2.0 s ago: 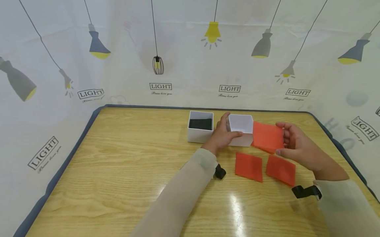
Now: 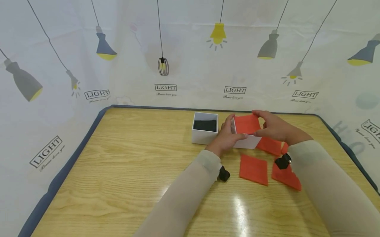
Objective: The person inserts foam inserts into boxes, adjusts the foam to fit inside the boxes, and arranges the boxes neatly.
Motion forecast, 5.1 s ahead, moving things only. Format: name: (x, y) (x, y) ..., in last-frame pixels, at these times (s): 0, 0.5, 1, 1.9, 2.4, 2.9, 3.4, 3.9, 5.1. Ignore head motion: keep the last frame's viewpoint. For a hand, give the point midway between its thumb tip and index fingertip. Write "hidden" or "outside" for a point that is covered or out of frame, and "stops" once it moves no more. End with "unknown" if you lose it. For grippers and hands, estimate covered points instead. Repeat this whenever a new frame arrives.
right hand: (249, 122) (248, 125) (250, 137) (253, 135) (261, 144) (262, 157) (259, 165) (258, 170) (260, 166)

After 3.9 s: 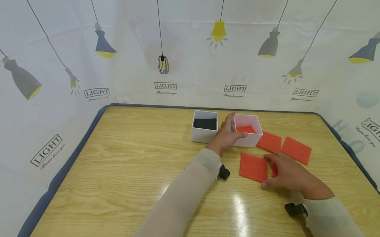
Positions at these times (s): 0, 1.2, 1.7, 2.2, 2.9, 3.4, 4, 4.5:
red foam square: (254, 168) (255, 166) (259, 160) (262, 153) (262, 138) (256, 129) (250, 123) (249, 123)
right hand: (258, 168) (260, 165) (264, 159) (268, 153) (266, 137) (262, 129) (256, 123) (254, 122)

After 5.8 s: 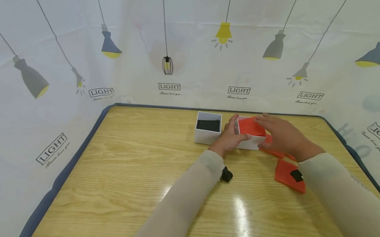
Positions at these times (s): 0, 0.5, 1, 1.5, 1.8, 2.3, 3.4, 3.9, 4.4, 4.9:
right hand: (254, 133) (252, 139) (249, 139) (252, 141) (249, 142) (247, 140) (253, 136) (271, 141) (291, 149) (296, 153)

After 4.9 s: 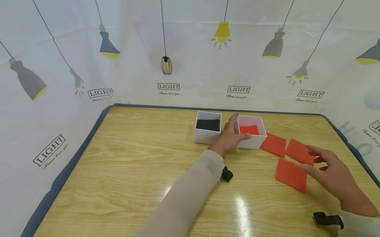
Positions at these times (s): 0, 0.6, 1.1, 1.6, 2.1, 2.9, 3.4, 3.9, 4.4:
red foam square: (291, 175) (291, 175) (291, 175) (291, 175) (291, 175) (292, 173) (291, 172) (286, 169) (280, 165)
right hand: (297, 152) (298, 161) (296, 170) (295, 173) (295, 174) (295, 173) (295, 172) (289, 170) (281, 165)

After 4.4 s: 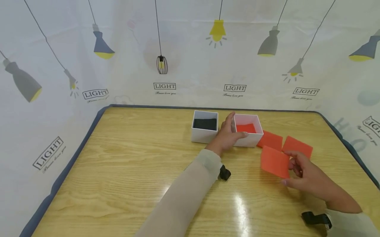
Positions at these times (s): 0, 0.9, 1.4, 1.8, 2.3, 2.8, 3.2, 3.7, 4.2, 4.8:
red foam square: (275, 163) (265, 142) (259, 127) (254, 122) (250, 121) (247, 123) (247, 123) (247, 124) (245, 124) (242, 124)
right hand: (278, 162) (269, 142) (262, 128) (259, 123) (253, 121) (251, 124) (251, 124) (249, 130) (245, 136) (243, 134)

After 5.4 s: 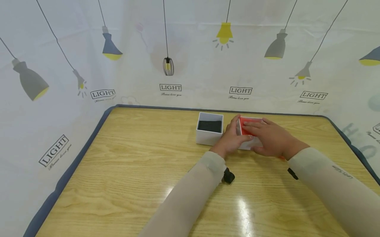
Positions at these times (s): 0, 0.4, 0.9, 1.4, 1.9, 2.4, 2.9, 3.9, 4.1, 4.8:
right hand: (245, 138) (244, 140) (248, 140) (246, 140) (258, 129) (284, 127) (304, 134) (307, 152) (306, 154) (305, 157)

